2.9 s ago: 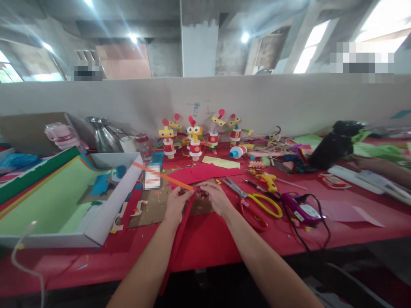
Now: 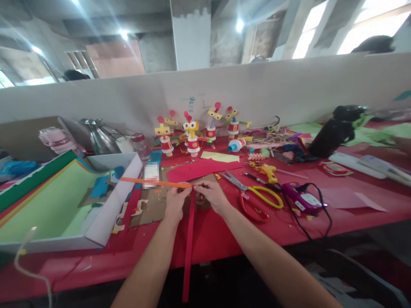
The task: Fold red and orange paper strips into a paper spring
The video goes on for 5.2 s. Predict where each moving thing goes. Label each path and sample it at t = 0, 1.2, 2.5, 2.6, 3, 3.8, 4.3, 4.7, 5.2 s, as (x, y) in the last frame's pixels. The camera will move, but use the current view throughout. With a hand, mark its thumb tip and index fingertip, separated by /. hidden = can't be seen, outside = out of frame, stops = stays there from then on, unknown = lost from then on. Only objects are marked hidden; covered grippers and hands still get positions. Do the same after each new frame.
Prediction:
orange paper strip: (157, 183) (159, 180) (182, 175) (182, 176) (182, 175) (182, 176) (182, 177) (182, 177) (168, 178)
red paper strip: (189, 242) (187, 224) stops
yellow hot glue gun: (268, 171) hidden (224, 194) (224, 194) (222, 195) (222, 193) (222, 192) (220, 193) (253, 166)
left hand: (192, 188)/(190, 185) (190, 185)/(189, 183) (199, 196)/(200, 194) (199, 196)/(200, 194) (199, 196)/(200, 194) (199, 195)/(200, 195) (199, 196)/(200, 195) (199, 196)/(200, 195) (194, 188)/(193, 187)

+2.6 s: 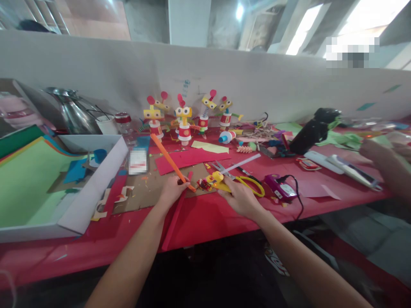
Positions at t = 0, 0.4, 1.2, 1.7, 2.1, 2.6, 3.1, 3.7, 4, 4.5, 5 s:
orange paper strip: (172, 163) (172, 162) (171, 163) (172, 164) (172, 164) (157, 164) (140, 167) (131, 169) (141, 165) (154, 163) (154, 164)
red paper strip: (177, 210) (177, 210) (177, 210) (177, 210) (177, 210) (177, 210) (177, 210) (181, 174) (207, 132) (206, 143) (205, 146)
yellow hot glue gun: (216, 181) (214, 182) (214, 180) (213, 180) (212, 180) (243, 157) (255, 164) stops
left hand: (189, 183)/(189, 182) (188, 183)/(189, 182) (189, 183)/(189, 182) (188, 183)/(189, 183) (188, 183)/(189, 183) (184, 175)/(183, 175) (176, 169)/(172, 168) (170, 168)/(165, 166) (177, 170)/(172, 166) (187, 176)/(184, 172) (188, 175)/(184, 173)
right hand: (220, 191)/(219, 184) (219, 192)/(217, 186) (219, 190)/(218, 183) (218, 190)/(218, 182) (219, 189)/(218, 181) (241, 163)/(243, 164) unknown

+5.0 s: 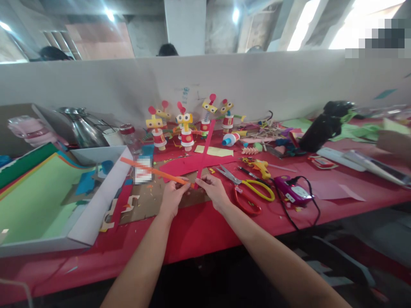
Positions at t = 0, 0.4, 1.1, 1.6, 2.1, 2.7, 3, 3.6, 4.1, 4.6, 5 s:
orange paper strip: (157, 173) (159, 174) (160, 175) (159, 174) (151, 177) (146, 180) (146, 182) (149, 182) (149, 183) (149, 183) (142, 187)
red paper strip: (205, 152) (205, 153) (204, 153) (203, 152) (193, 149) (190, 141) (187, 142) (192, 145) stops
right hand: (196, 178)/(199, 183) (196, 178)/(200, 183) (196, 178)/(199, 183) (195, 180)/(198, 184) (195, 178)/(194, 182) (189, 181)/(190, 183) (195, 178)/(192, 177) (191, 182)/(192, 183) stops

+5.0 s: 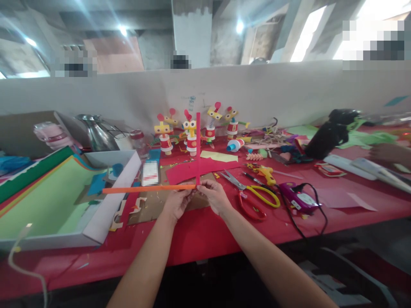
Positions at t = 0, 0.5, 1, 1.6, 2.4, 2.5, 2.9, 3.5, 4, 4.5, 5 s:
orange paper strip: (151, 189) (235, 210) (230, 177) (215, 162) (203, 157) (201, 152) (207, 155) (202, 158) (202, 153) (202, 154) (199, 156)
red paper strip: (198, 151) (189, 151) (182, 151) (168, 165) (159, 178) (155, 180) (160, 180) (159, 186) (158, 185) (158, 183) (151, 193)

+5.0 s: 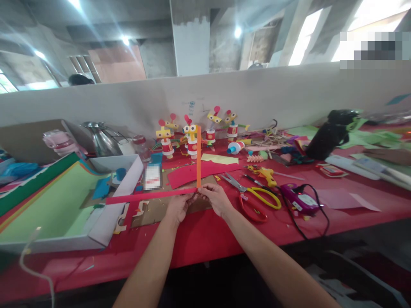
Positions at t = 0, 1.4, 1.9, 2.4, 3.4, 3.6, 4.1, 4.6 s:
orange paper strip: (199, 159) (175, 165) (174, 167) (170, 172) (161, 187) stops
red paper strip: (153, 196) (219, 170) (222, 168) (217, 167) (205, 157) (203, 159) (198, 157) (198, 158)

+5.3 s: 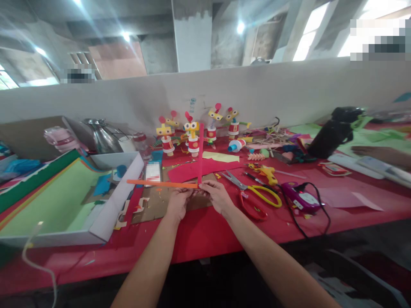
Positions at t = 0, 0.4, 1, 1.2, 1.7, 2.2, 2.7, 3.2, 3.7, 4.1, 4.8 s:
orange paper strip: (162, 184) (189, 199) (233, 184) (228, 177) (221, 164) (212, 160) (196, 156) (192, 156) (198, 157) (202, 157) (196, 156)
red paper strip: (200, 156) (196, 154) (185, 156) (180, 155) (170, 164) (166, 180) (158, 190) stops
left hand: (197, 189)/(195, 185) (197, 189)/(194, 186) (196, 187)/(191, 184) (196, 187)/(193, 184) (197, 187)/(196, 191) (199, 189)/(199, 193) (195, 184)/(194, 189) stops
right hand: (200, 185)/(200, 187) (198, 187)/(198, 188) (196, 190)/(196, 188) (198, 188)/(197, 189) (199, 185)/(199, 190) (199, 186)/(202, 193) (195, 190)/(194, 188) (198, 188)/(196, 189) (196, 192)/(195, 195) stops

